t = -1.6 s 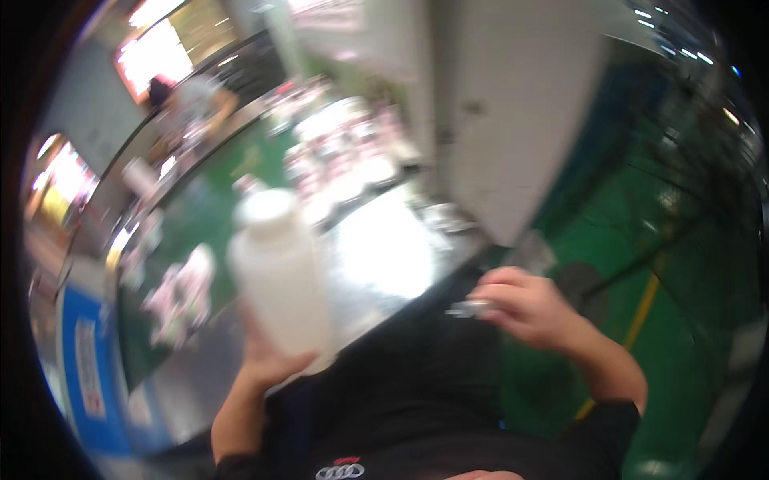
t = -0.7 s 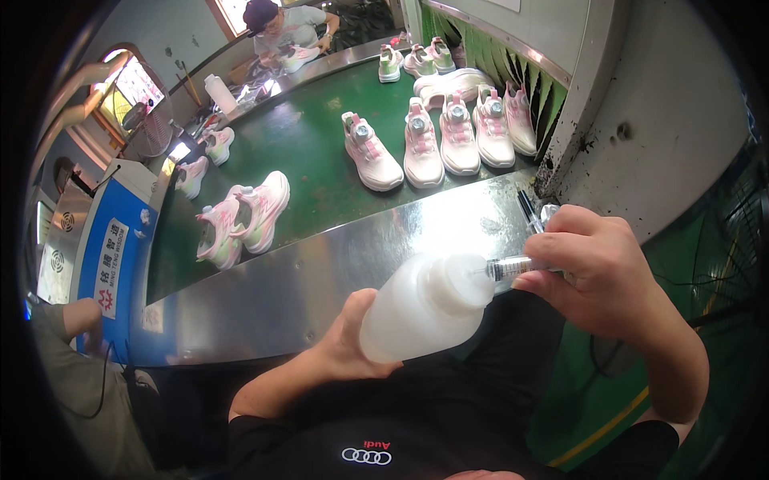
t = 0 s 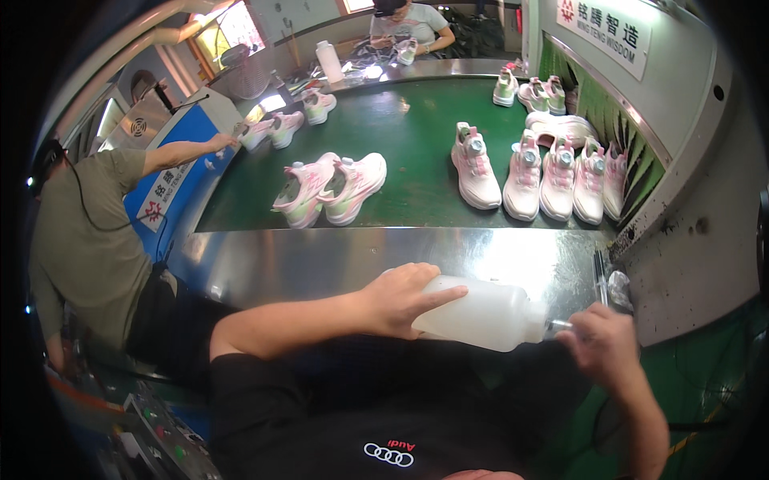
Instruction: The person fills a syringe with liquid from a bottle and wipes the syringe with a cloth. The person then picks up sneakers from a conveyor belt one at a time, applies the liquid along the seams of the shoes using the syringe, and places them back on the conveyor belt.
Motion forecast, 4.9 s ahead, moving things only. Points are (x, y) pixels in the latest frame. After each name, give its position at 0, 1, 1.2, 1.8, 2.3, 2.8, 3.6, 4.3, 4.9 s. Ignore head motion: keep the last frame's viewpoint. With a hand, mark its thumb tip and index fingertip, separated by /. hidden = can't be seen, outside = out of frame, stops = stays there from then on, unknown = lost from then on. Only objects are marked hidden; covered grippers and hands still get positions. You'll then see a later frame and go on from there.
white plastic bottle: (471, 313) (441, 305) (439, 302) (434, 300) (442, 294) (437, 290) (437, 290) (440, 274) (449, 272)
clear syringe with taped grips: (573, 329) (539, 339) (535, 342) (522, 354) (518, 360) (512, 353) (513, 355) (506, 361) (515, 358)
left hand: (425, 327)/(462, 288) (421, 328)/(466, 294) (422, 327)/(467, 291) (410, 316)/(460, 294) (407, 305)/(474, 300) (401, 298)/(465, 289) (400, 300)/(469, 293) (441, 283)/(487, 297) (451, 281)/(497, 300)
right hand: (561, 336)/(574, 329) (546, 350)/(552, 339) (543, 351)/(548, 346) (529, 365)/(534, 360) (523, 370)/(535, 370) (521, 362)/(527, 361) (520, 363)/(532, 365) (512, 373)/(508, 350) (519, 369)/(519, 350)

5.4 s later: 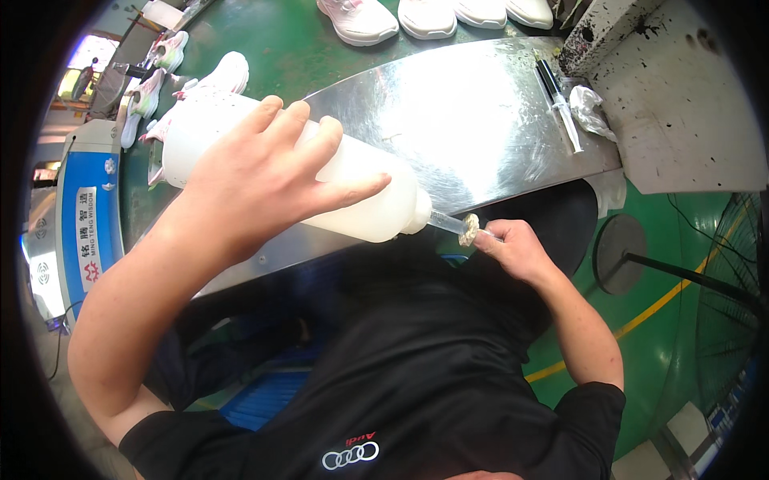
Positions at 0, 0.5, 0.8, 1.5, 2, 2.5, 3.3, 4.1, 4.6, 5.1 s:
white plastic bottle: (303, 172) (299, 176) (337, 192) hidden hidden hidden hidden hidden hidden hidden
clear syringe with taped grips: (464, 229) (463, 227) (513, 219) (570, 209) (579, 223) (579, 218) (587, 236) (392, 218) (435, 235) (476, 231)
crumpled white cloth: (590, 112) (590, 112) (590, 112) (590, 112) (590, 112) (590, 112) (590, 112) (581, 107) (592, 139) (507, 178)
left hand: (297, 178)/(376, 174) (291, 185)/(369, 173) (298, 225)/(328, 155) unknown
right hand: (470, 236)/(484, 249) (472, 236)/(487, 246) (525, 235)/(537, 240) (576, 242)/(580, 232) (580, 250)/(578, 245) (579, 244)/(576, 238) (594, 261)/(574, 265) (588, 99)/(588, 91) (622, 131)/(622, 120) (537, 195)/(536, 174)

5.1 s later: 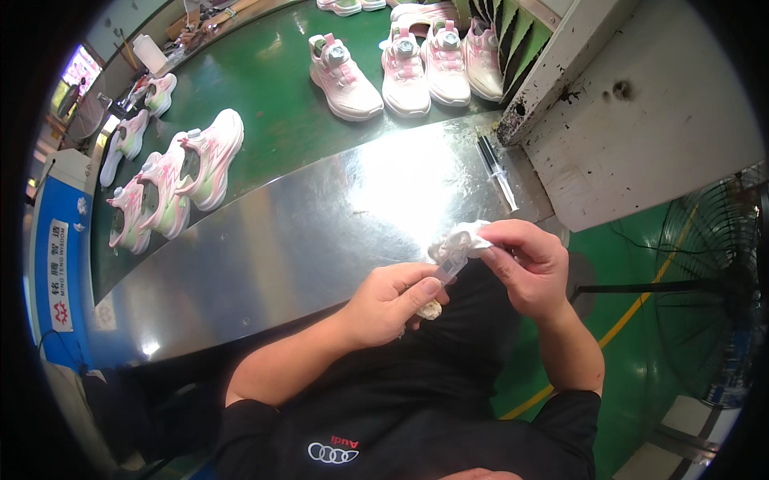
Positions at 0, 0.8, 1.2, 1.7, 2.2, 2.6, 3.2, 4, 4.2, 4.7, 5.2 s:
clear syringe with taped grips: (437, 286) (432, 274) (434, 270) (415, 230) (335, 195) (331, 220) (344, 229) (410, 273) (395, 276) (397, 273) (433, 280)
crumpled white cloth: (459, 242) (450, 263) (454, 266) (471, 228) (527, 154) (524, 170) (524, 170) (524, 170) (524, 170) (533, 171) (472, 236)
small syringe needle tip: hidden (367, 203) (367, 203) (378, 201) (389, 198) (397, 196) (380, 207) hidden hidden hidden hidden
left hand: (433, 281)/(447, 284) (441, 288)/(436, 283) (436, 284)/(432, 270) (446, 235)/(441, 231) (341, 206)/(337, 192) (334, 226)/(330, 217) (352, 238)/(347, 220) (404, 272)/(418, 269) (394, 271)/(404, 274) (396, 267)/(406, 271) (433, 293)/(439, 287)
right hand: (482, 251)/(480, 237) (467, 264)/(463, 258) (462, 257)/(462, 251) (483, 205)/(483, 189) (535, 154)/(543, 136) (407, 204)/(407, 196) (384, 207)/(386, 203) (429, 266)/(428, 252) (500, 206)/(495, 193) (539, 174)/(539, 163) (484, 243)/(476, 222)

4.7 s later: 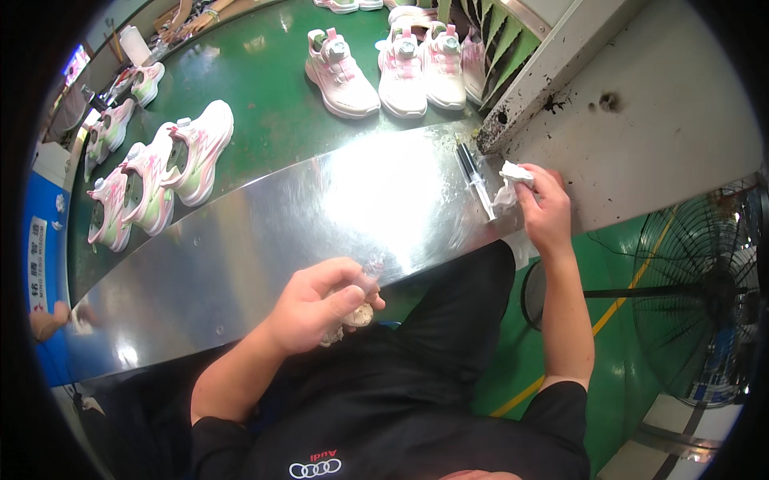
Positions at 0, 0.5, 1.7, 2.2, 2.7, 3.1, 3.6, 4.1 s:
clear syringe with taped grips: (361, 295) (399, 304) (375, 278) (345, 262) (333, 301) (348, 298) (352, 304) (382, 298)
crumpled white cloth: (512, 184) (443, 258) (403, 300) (512, 181) (492, 184) stops
small syringe needle tip: hidden hidden hidden hidden hidden (363, 281) (357, 313) (359, 319)
left hand: (359, 290)/(370, 293) (398, 319)/(406, 311) (378, 288)/(381, 268) (355, 275)/(352, 253) (316, 282)/(353, 286) (345, 312)/(366, 291) (363, 320)/(370, 297) (386, 317)/(390, 294)
right hand: (518, 187)/(518, 176) (455, 265)/(446, 243) (410, 264)/(407, 241) (511, 165)/(523, 146) (364, 274)/(349, 271) (419, 253)/(409, 247) (422, 284)/(409, 273) (422, 288)/(419, 278)

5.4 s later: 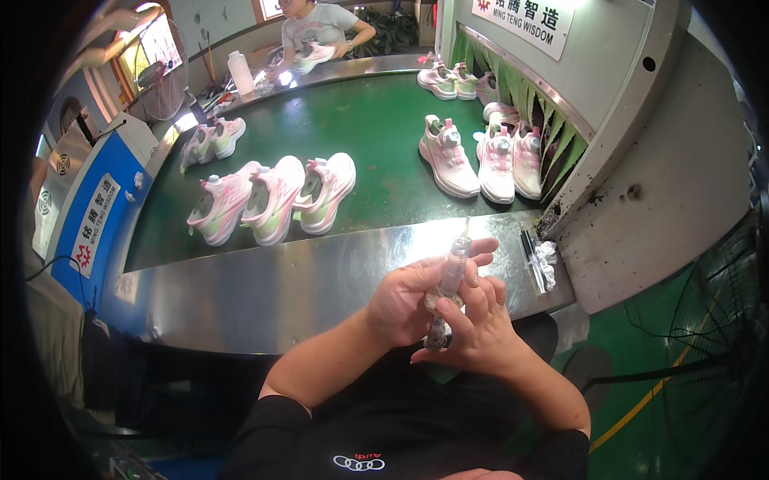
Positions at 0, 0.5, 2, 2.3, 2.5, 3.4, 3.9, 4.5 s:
clear syringe with taped grips: (447, 292) (455, 292) (537, 269) (538, 271) (538, 270) (504, 300) (504, 303) (527, 302)
small syringe needle tip: (465, 230) (477, 231) (562, 218) (562, 220) (563, 220) hidden hidden (481, 266)
pink and white sneaker: (324, 192) (324, 192) (335, 211) (357, 257) (367, 269) (359, 274) (380, 272) (367, 274)
left hand: (445, 253)/(473, 282) (455, 257)/(492, 276) (307, 221)/(294, 190) (341, 300)/(320, 242) (350, 322)/(328, 255) (347, 208)/(342, 227) (342, 217)/(358, 216) (335, 249)/(352, 227)
right hand: (422, 356)/(429, 302) (421, 337)/(435, 304) (508, 293)/(520, 279) (508, 295)/(520, 283) (499, 298)/(521, 282) (494, 352)/(506, 285) (496, 357)/(502, 289) (612, 342)/(531, 276)

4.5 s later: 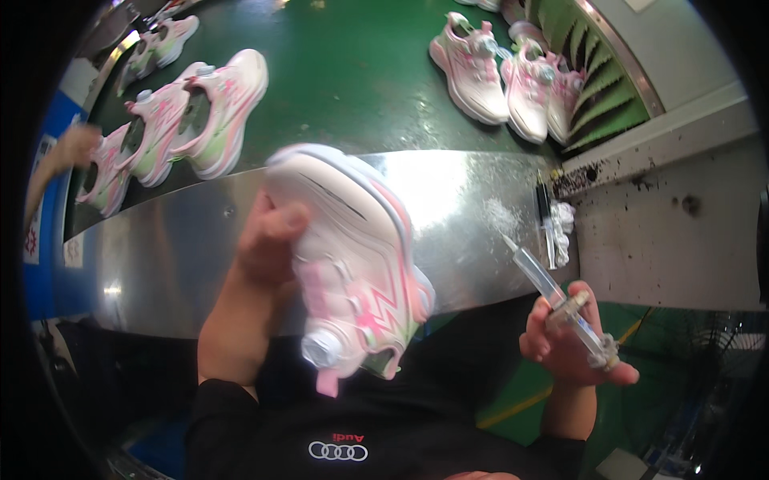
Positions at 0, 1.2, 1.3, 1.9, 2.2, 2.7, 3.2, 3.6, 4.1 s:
clear syringe with taped grips: (562, 307) (511, 366) (513, 366) (522, 352) (507, 339) (485, 345) (481, 374) (484, 370) (476, 361)
small syringe needle tip: (509, 242) (398, 285) (401, 285) (419, 270) (421, 261) (415, 283) (416, 322) (421, 321) (418, 307)
pink and white sneaker: (352, 258) (232, 348) (237, 348) (279, 329) (323, 284) (345, 262) (341, 258) (341, 260) (329, 265)
left hand: (296, 210)/(324, 164) (355, 325)/(366, 240) (355, 323)/(365, 237) (334, 303)/(345, 205) (310, 258)/(320, 170) (283, 202)/(324, 171) (265, 172)/(313, 157) (278, 159)/(312, 147) (274, 162)/(305, 164)
right hand: (639, 383)/(574, 276) (635, 441)/(536, 336) (634, 440)/(539, 333) (629, 433)/(540, 337) (604, 424)/(521, 324) (576, 418)/(494, 327) (559, 436)/(492, 360) (563, 428)/(485, 358) (546, 426)/(477, 348)

